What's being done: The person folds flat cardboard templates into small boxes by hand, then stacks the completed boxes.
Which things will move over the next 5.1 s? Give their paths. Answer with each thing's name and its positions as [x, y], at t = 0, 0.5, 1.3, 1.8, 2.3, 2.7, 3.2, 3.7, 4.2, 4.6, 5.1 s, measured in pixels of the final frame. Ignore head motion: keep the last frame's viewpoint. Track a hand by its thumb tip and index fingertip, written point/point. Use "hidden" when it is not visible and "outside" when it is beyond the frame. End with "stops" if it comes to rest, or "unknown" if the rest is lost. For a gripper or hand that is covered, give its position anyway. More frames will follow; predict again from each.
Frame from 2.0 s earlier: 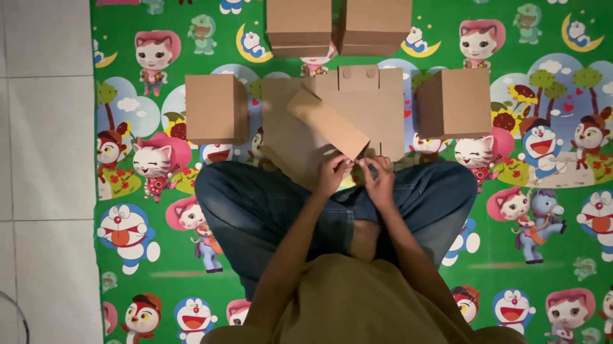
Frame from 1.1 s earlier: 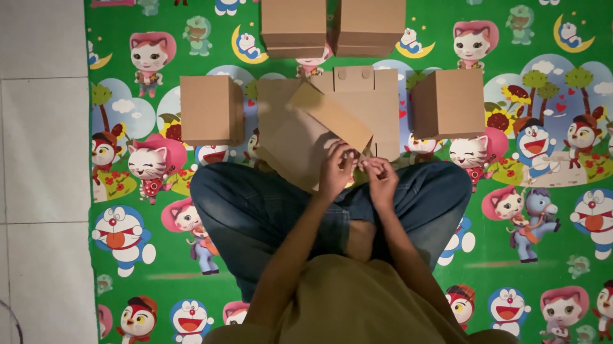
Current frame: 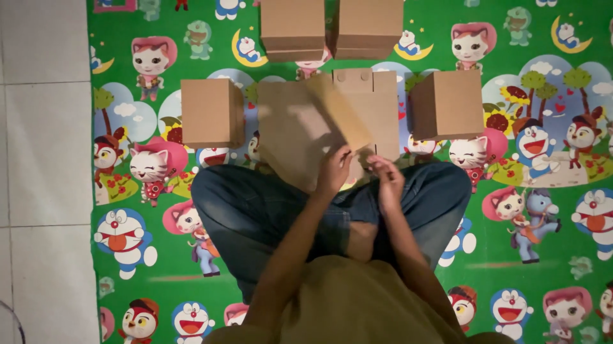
brown cardboard box template: [326, 129] [369, 129] [338, 141] [338, 139] [330, 134] [329, 138] [331, 139] [329, 139] [327, 140] [329, 140] [332, 138]
left hand: [356, 156]/[358, 151] [322, 186]/[331, 184] [368, 180]/[357, 185] [358, 185]/[356, 183] [348, 176]/[344, 180] [352, 188]/[345, 180] [348, 189]/[343, 182] [351, 191]/[346, 184] [350, 189]/[341, 178] [351, 191]/[352, 189] [352, 157]/[348, 165]
right hand: [382, 164]/[378, 159] [440, 151]/[420, 139] [382, 201]/[386, 209] [380, 181]/[380, 193] [359, 182]/[357, 183] [355, 185]/[355, 185] [353, 188]/[355, 186] [350, 189]/[351, 187] [348, 188]/[352, 186] [344, 195]/[349, 190] [355, 175]/[358, 174]

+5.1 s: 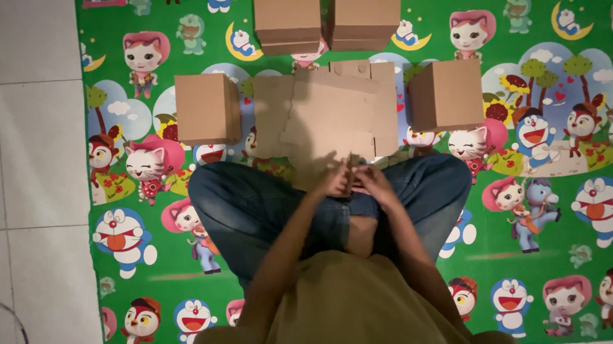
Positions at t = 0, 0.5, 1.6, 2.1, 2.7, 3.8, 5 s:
brown cardboard box template: [328, 131] [325, 122] [317, 137] [319, 135] [317, 138] [321, 134] [318, 131]
left hand: [348, 150]/[345, 157] [343, 149]/[343, 156] [330, 128]/[329, 120] [341, 159]/[343, 156] [340, 159]/[338, 156] [340, 158]/[338, 153] [301, 163]/[309, 150]
right hand: [351, 168]/[355, 166] [359, 143]/[367, 145] [346, 166]/[350, 163] [348, 158]/[352, 158] [348, 166]/[349, 164] [341, 166]/[344, 160] [317, 168]/[317, 175]

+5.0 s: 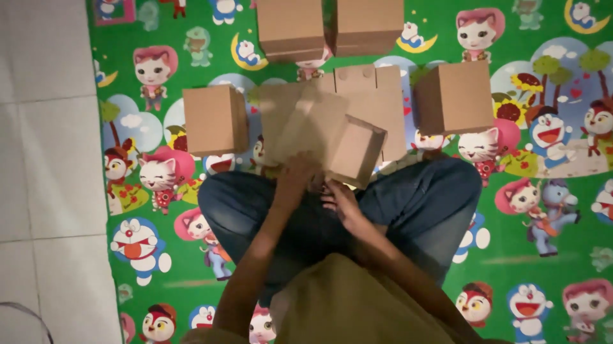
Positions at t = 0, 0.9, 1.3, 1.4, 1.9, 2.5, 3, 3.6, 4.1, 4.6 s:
brown cardboard box template: [328, 139] [325, 135] [322, 136] [321, 137] [319, 137] [317, 133] [312, 129] [321, 132] [322, 138] [328, 150]
left hand: [311, 171]/[319, 158] [327, 165]/[324, 165] [332, 170]/[331, 167] [331, 170]/[329, 168] [328, 170]/[326, 171] [331, 173]/[332, 157] [323, 163]/[334, 154] [323, 172]/[324, 171] [310, 136]/[308, 118] [327, 127]/[332, 129]
right hand: [327, 175]/[327, 181] [334, 176]/[337, 178] [335, 172]/[336, 176] [336, 172]/[337, 175] [335, 174]/[336, 177] [338, 174]/[340, 164] [351, 179]/[365, 158] [344, 115]/[353, 101] [361, 104]/[362, 96] [348, 141]/[347, 140]

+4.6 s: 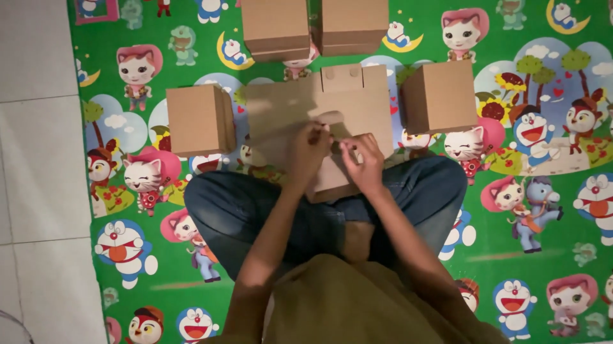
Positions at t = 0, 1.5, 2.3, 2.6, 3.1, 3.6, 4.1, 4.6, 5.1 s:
brown cardboard box template: [321, 155] [318, 161] [319, 164] [318, 163] [317, 163] [315, 163] stops
left hand: [320, 132]/[324, 133] [330, 155]/[321, 152] [343, 157]/[335, 160] [342, 161]/[337, 160] [334, 158]/[329, 158] [334, 159]/[330, 157] [333, 163]/[330, 158] [332, 162]/[327, 159] [332, 163]/[330, 163]
right hand: [340, 145]/[339, 145] [347, 152]/[350, 150] [349, 154]/[349, 153] [348, 157]/[349, 155] [346, 155]/[348, 154] [344, 154]/[345, 154] [342, 154]/[344, 154] [342, 154]/[343, 154] [342, 159]/[343, 158]

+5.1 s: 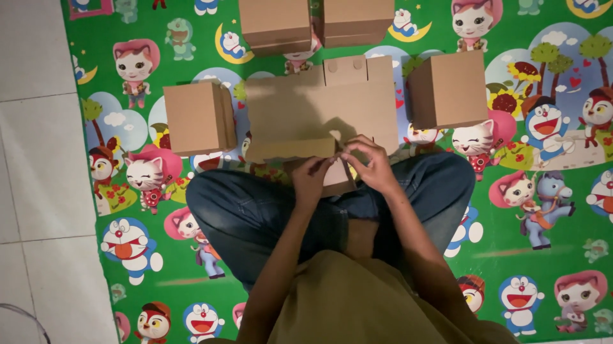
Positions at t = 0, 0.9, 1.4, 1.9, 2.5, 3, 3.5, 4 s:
brown cardboard box template: [311, 160] [311, 160] [311, 152] [314, 143] [319, 155] [314, 143] stops
left hand: [332, 160]/[330, 160] [333, 154]/[330, 154] [331, 145]/[334, 141] [316, 192]/[318, 176] [288, 179]/[289, 165] [314, 197]/[295, 170] [316, 203]/[309, 190] [314, 186]/[312, 189]
right hand: [342, 156]/[343, 155] [346, 162]/[345, 158] [342, 147]/[345, 124] [348, 111]/[347, 111] [320, 128]/[319, 116] [325, 195]/[319, 198] [324, 193]/[326, 188] [326, 192]/[328, 190]

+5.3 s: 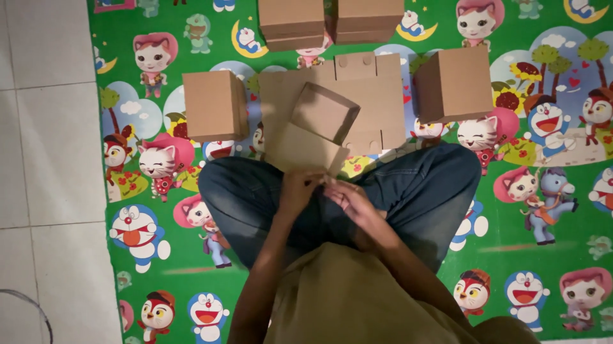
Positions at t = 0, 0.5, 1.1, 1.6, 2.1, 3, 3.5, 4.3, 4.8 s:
brown cardboard box template: [314, 134] [314, 132] [311, 131] [306, 121] [323, 114] [320, 118] [319, 124] [325, 128] [326, 125]
left hand: [322, 178]/[323, 172] [327, 185]/[332, 177] [328, 184]/[324, 180] [323, 160]/[326, 150] [271, 123]/[270, 112] [301, 116]/[291, 102] [280, 123]/[282, 108] [302, 157]/[299, 126] [289, 129]/[287, 103]
right hand: [332, 183]/[331, 182] [334, 179]/[332, 181] [332, 175]/[330, 173] [370, 152]/[368, 137] [358, 136]/[366, 115] [352, 115]/[356, 111] [351, 122]/[355, 116] [354, 138]/[349, 112] [366, 123]/[358, 105]

